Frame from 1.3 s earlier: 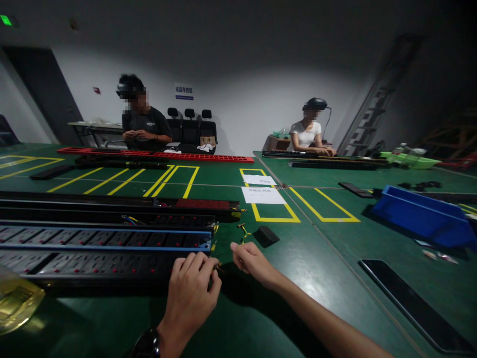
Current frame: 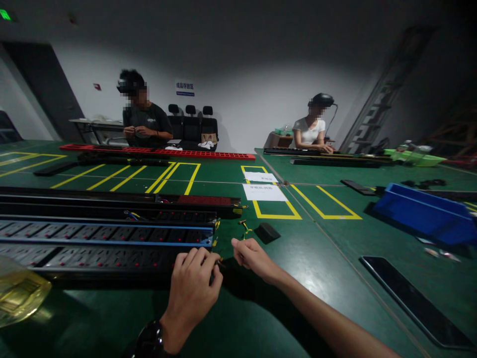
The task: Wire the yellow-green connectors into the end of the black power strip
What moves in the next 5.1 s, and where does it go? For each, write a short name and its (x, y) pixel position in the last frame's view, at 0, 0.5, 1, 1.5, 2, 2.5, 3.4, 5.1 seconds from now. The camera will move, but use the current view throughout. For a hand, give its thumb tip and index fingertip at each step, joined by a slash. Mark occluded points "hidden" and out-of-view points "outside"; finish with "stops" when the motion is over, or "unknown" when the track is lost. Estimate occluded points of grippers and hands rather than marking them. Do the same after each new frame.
right hand: (232, 238)/(240, 266) (232, 238)/(240, 266) (232, 238)/(240, 266) (231, 238)/(240, 267) (231, 238)/(240, 266) (232, 236)/(240, 265) (263, 230)/(257, 230) unknown

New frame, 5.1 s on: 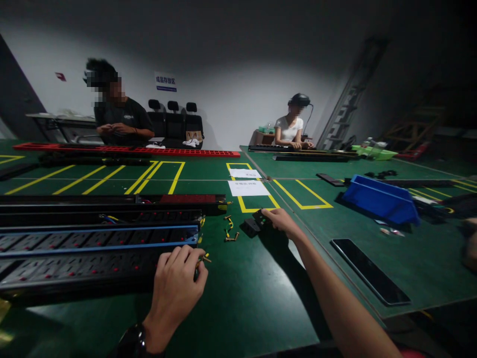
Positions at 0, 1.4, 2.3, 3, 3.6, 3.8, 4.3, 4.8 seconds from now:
black terminal block: (250, 228) (211, 256) (208, 258) stops

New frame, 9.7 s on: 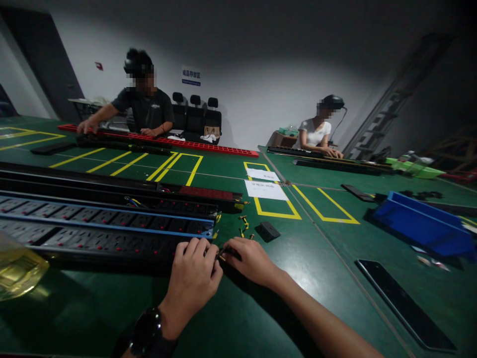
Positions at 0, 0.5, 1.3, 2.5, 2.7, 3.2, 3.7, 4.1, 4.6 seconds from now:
short yellow-green wire: hidden hidden hidden (244, 236) (243, 234) (237, 236) (233, 244) (236, 239) (236, 230)
left hand: (214, 259)/(217, 257) (214, 259)/(217, 257) (214, 259)/(217, 256) (212, 258)/(217, 255) (213, 258)/(217, 255) (213, 258)/(217, 254) (215, 251)/(218, 245) (238, 243)/(240, 242) (232, 233)/(231, 232)
right hand: (225, 256)/(224, 254) (225, 255)/(223, 254) (240, 238)/(236, 232) (242, 240)/(241, 239) (245, 240)/(239, 237) (239, 241)/(235, 238) (238, 234)/(239, 229) (243, 239)/(241, 231) (246, 230)/(241, 229)

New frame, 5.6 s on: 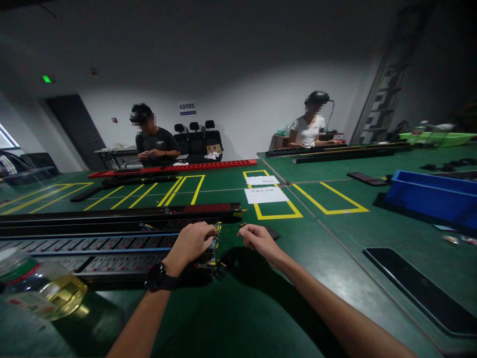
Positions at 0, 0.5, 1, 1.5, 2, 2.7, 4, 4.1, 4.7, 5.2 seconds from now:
black plastic end cover: (272, 234) (272, 234) (272, 234) (272, 234) (272, 234) (266, 235) (246, 223) (246, 222) (244, 228) hidden
right hand: (237, 231)/(239, 238) (237, 230)/(237, 240) (238, 230)/(238, 242) (237, 234)/(237, 245) (260, 212)/(257, 221) (268, 243)/(257, 229) (253, 223)/(254, 214) (254, 222)/(256, 215) (249, 229)/(252, 222) unknown

